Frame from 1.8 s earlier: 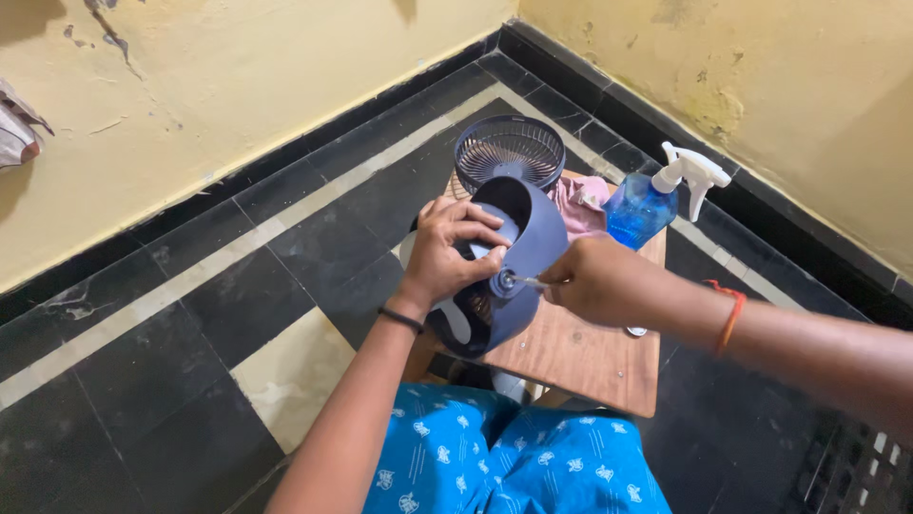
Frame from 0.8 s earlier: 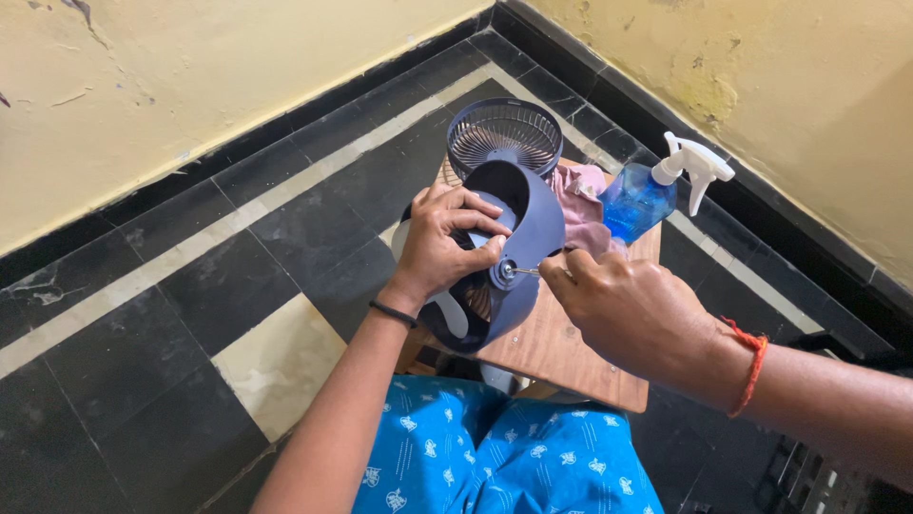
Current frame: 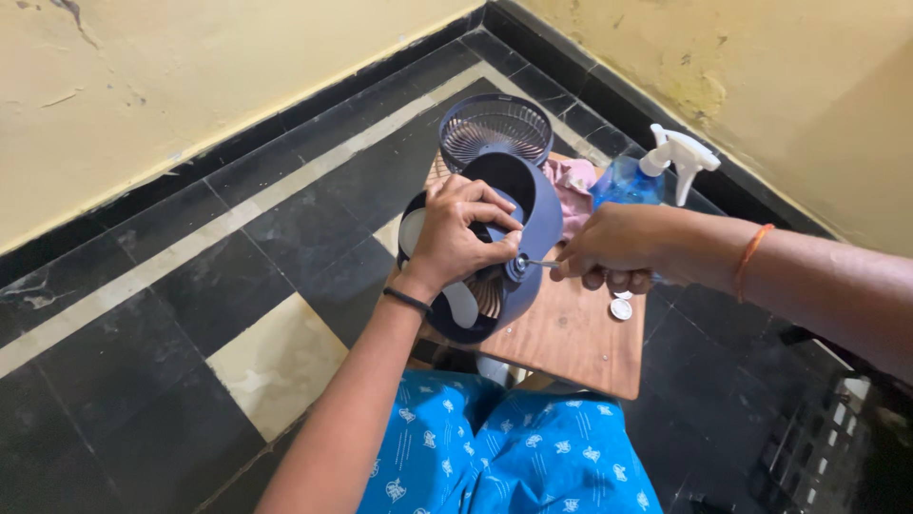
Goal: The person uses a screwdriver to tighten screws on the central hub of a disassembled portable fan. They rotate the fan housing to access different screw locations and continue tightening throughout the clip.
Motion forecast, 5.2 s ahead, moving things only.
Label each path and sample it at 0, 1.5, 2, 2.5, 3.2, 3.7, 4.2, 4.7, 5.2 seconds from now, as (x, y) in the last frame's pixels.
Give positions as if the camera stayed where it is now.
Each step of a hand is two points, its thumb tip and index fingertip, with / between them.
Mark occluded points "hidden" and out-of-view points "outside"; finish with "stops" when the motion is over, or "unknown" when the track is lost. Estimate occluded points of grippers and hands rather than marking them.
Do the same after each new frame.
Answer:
clear-handled screwdriver: (578, 267) (585, 285) (565, 274) (553, 268) (554, 273) (566, 274) (569, 281) (551, 274) (555, 269)
right hand: (565, 265)/(566, 267) (560, 283)/(554, 285) (571, 289)/(562, 269) (578, 292)/(565, 250) (585, 284)/(586, 267) (586, 287)/(578, 267) (574, 292)/(567, 281) (574, 293)/(582, 271) (594, 279)/(572, 248)

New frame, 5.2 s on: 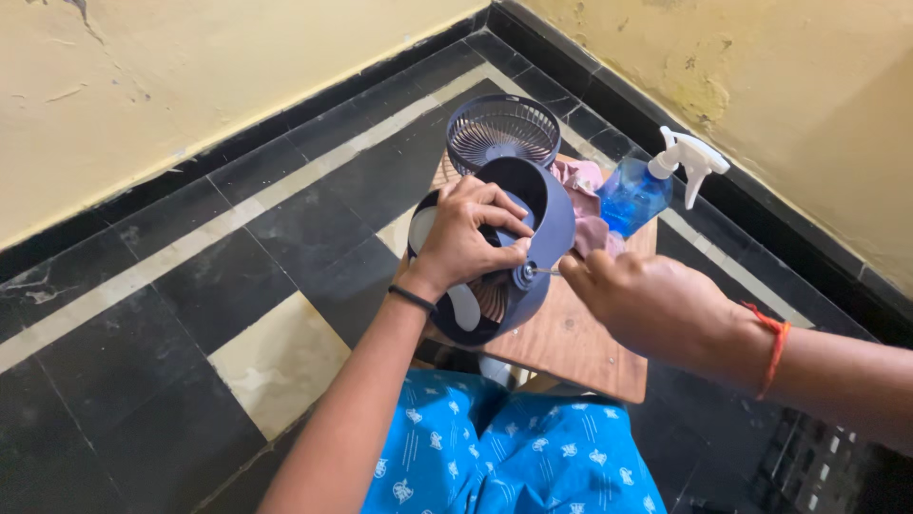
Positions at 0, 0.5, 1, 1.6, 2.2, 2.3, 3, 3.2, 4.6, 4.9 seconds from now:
clear-handled screwdriver: (568, 273) (606, 298) (567, 284) (567, 277) (595, 288) (608, 286) (596, 305) (589, 305) (575, 307) (575, 296)
right hand: (608, 284)/(587, 252) (570, 295)/(567, 292) (595, 293)/(595, 274) (605, 292)/(578, 249) (583, 295)/(578, 281) (591, 298)/(585, 279) (577, 314)/(578, 304) (572, 315)/(572, 305) (585, 329)/(570, 293) (602, 324)/(569, 280)

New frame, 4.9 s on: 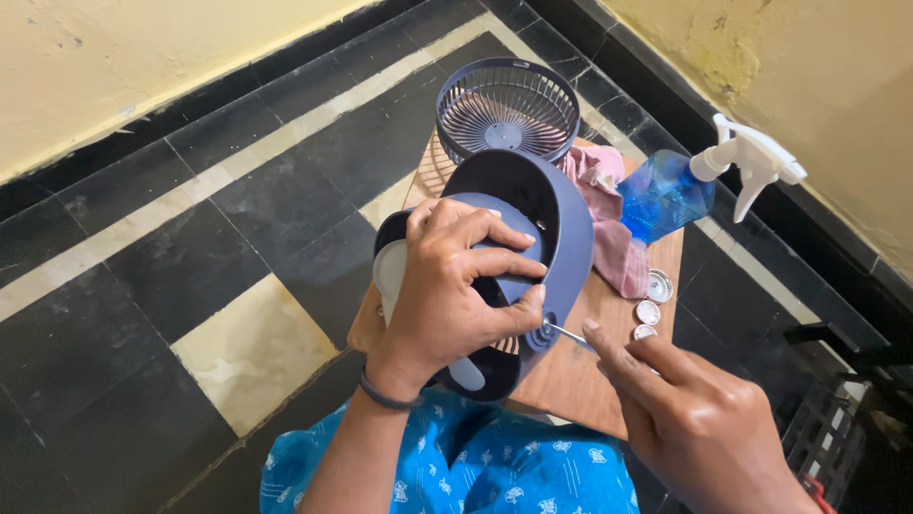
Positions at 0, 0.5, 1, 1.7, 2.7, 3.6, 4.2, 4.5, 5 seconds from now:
dark blue portable fan body: (494, 274) (501, 283) (479, 277) (502, 295) (502, 280) stops
clear-handled screwdriver: (593, 346) (590, 322) (628, 339) (630, 344) (568, 293) (548, 274) (589, 290) (610, 311) (609, 310)
left hand: (540, 297)/(536, 280) (535, 289)/(535, 271) (538, 273)/(530, 262) (527, 296)/(527, 281) (535, 263)/(549, 250) (548, 261)/(555, 240) stops
right hand: (626, 382)/(587, 326) (665, 333)/(587, 292) (590, 329)/(586, 326) (576, 332)/(577, 326) (605, 329)/(608, 323) (581, 307)/(583, 311) (613, 316)/(603, 309) (626, 335)/(594, 291) (630, 334)/(591, 305)

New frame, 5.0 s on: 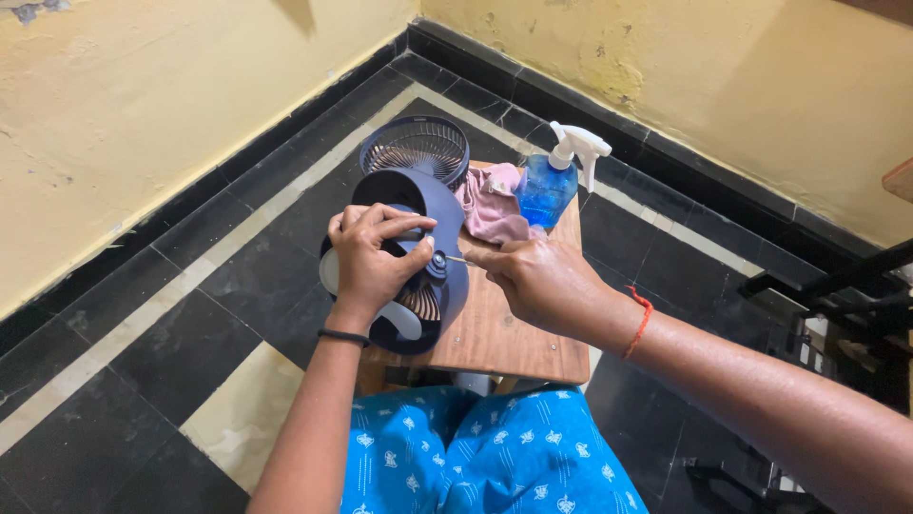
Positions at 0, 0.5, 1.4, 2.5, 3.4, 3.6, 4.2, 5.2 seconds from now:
clear-handled screwdriver: (474, 263) (472, 266) (453, 257) (508, 274) (500, 280) (452, 266) (502, 282) (451, 273)
right hand: (491, 275)/(463, 263) (488, 277)/(458, 262) (504, 276)/(453, 243) (485, 269)/(471, 282) (493, 288)/(465, 277) (502, 279)/(452, 256) (486, 287)/(475, 285) (490, 289)/(470, 271)

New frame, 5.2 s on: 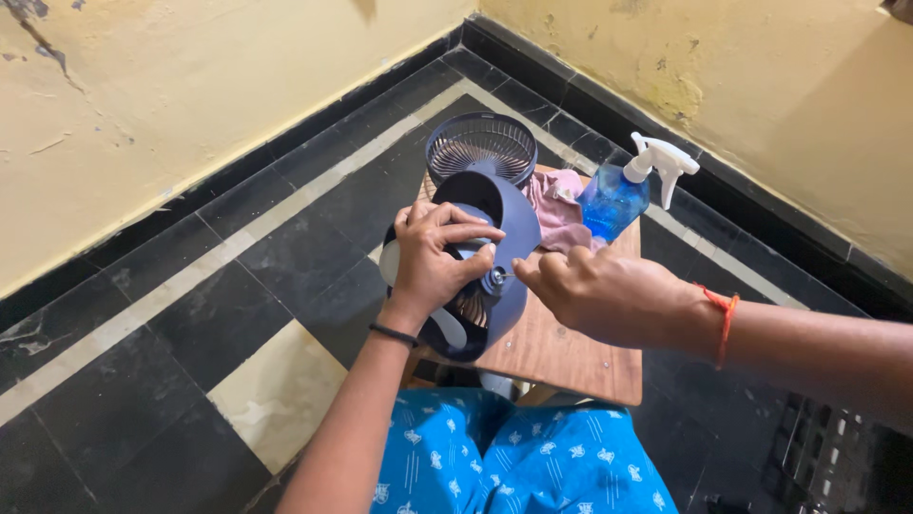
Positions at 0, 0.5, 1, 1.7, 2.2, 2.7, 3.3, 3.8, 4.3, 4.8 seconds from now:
dark blue portable fan body: (469, 266) (469, 265) (468, 262) (469, 257) (473, 265) (465, 279) (457, 269) (461, 258) (493, 281) (489, 284)
clear-handled screwdriver: (518, 277) (568, 299) (522, 274) (561, 281) (647, 257) (744, 315) outside hidden (625, 221) (601, 224)
left hand: (495, 253)/(499, 240) (490, 259)/(495, 244) (491, 255)/(497, 240) (495, 255)/(502, 240) (501, 255)/(503, 242) (505, 258)/(507, 246) (508, 250)/(508, 236) (500, 224)/(503, 211) (515, 259)/(532, 230) (514, 254)/(526, 241)
right hand: (559, 298)/(539, 277) (541, 293)/(529, 296) (566, 297)/(517, 260) (559, 304)/(552, 247) (633, 268)/(606, 255) (682, 300)/(668, 328) unknown

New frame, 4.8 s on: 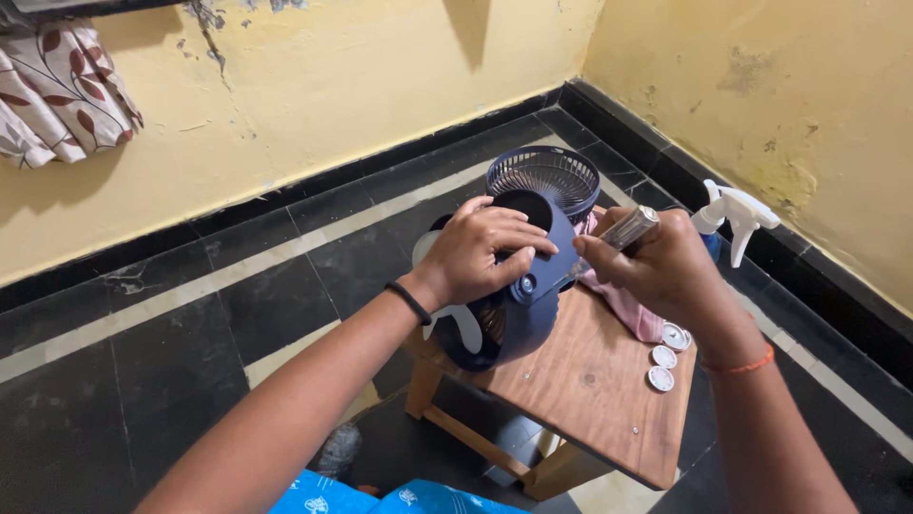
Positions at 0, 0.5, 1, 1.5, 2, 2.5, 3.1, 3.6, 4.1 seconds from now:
dark blue portable fan body: (505, 281) (507, 280) (507, 281) (507, 282) (493, 276) (490, 278) (487, 278) (490, 279) (486, 272)
clear-handled screwdriver: (611, 240) (601, 245) (602, 252) (672, 187) (589, 284) (586, 311) (577, 306) (566, 295) (567, 286)
right hand: (580, 246)/(597, 257) (577, 237)/(592, 249) (586, 254)/(587, 246) (733, 219)/(677, 192) (601, 304)/(601, 284) (586, 325)/(567, 296) (574, 317)/(559, 292) (580, 321)/(557, 292) (570, 311)/(554, 298)

